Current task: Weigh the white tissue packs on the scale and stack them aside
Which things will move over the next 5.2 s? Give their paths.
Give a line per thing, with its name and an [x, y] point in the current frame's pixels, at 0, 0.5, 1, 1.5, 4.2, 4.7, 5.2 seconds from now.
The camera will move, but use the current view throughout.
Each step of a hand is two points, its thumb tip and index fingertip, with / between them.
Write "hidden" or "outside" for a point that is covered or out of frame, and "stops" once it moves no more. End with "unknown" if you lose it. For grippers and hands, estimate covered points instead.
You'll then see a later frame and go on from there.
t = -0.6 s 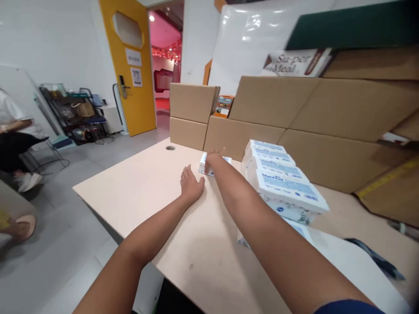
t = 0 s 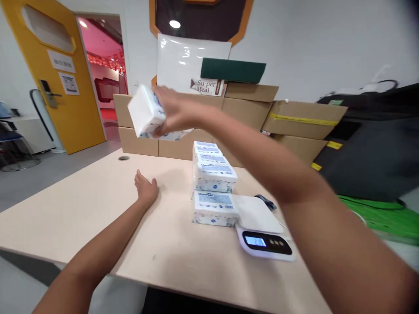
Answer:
white Manhua tissue pack: [156, 115] [268, 191] [256, 199] [272, 197] [272, 197] [265, 198] [260, 198]
left hand: [153, 179]/[138, 170] [169, 179]/[160, 163] [221, 232]/[224, 203] [275, 266]/[274, 217] unknown
right hand: [157, 134]/[163, 111] [268, 209]/[257, 181] [255, 213]/[242, 185] [286, 199]/[271, 180] [291, 212]/[302, 190] [286, 206]/[296, 189] [288, 204]/[293, 189]

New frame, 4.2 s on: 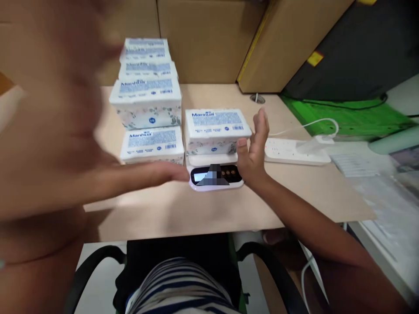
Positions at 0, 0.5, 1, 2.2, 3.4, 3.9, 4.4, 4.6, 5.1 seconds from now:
white Manhua tissue pack: [217, 131] [213, 131] [210, 131] [217, 127] [166, 133] [165, 132] [164, 136] [149, 135] [147, 131]
right hand: [238, 144]/[260, 110] [235, 137]/[254, 110] [239, 133]/[253, 110] [235, 141]/[236, 115] [199, 165]/[199, 135] [186, 168]/[185, 138] [186, 141]/[184, 126] [188, 143]/[190, 129] [266, 123]/[277, 99]

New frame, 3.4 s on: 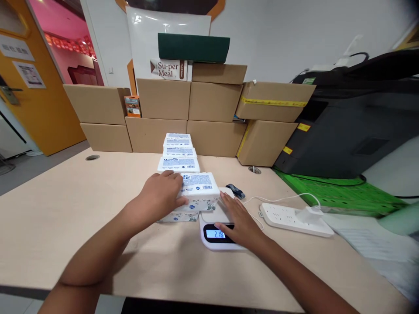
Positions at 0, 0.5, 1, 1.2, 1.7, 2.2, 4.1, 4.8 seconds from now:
white Manhua tissue pack: [194, 191] [193, 190] [193, 193] [184, 191] [184, 189] [236, 196] [234, 200] [233, 200]
left hand: [185, 198]/[181, 186] [185, 205]/[188, 174] [187, 207]/[188, 176] [177, 204]/[182, 174] [176, 201]/[183, 171] [227, 212]/[227, 184] [216, 213]/[222, 191] [222, 210]/[227, 184]
right hand: [215, 221]/[215, 194] [204, 222]/[203, 195] [204, 197]/[203, 185] [206, 199]/[207, 188] [264, 193]/[270, 177] [243, 205]/[251, 178] unknown

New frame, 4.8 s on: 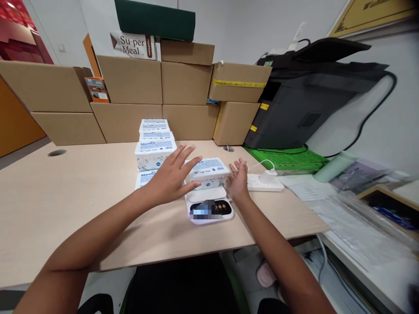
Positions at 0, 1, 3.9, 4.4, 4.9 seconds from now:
white Manhua tissue pack: [206, 173] [206, 173] [144, 144] [139, 144] [127, 136]
left hand: [198, 182]/[201, 159] [189, 175]/[186, 153] [139, 151]/[126, 136] [135, 139]/[113, 129] [140, 183]/[128, 167]

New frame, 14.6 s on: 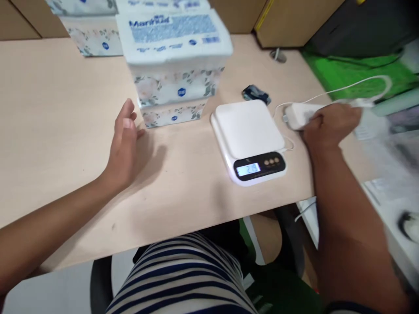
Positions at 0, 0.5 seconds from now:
left hand: [123, 122]/[133, 101] [112, 106]/[129, 91]
right hand: [310, 114]/[310, 117] [306, 115]/[300, 120]

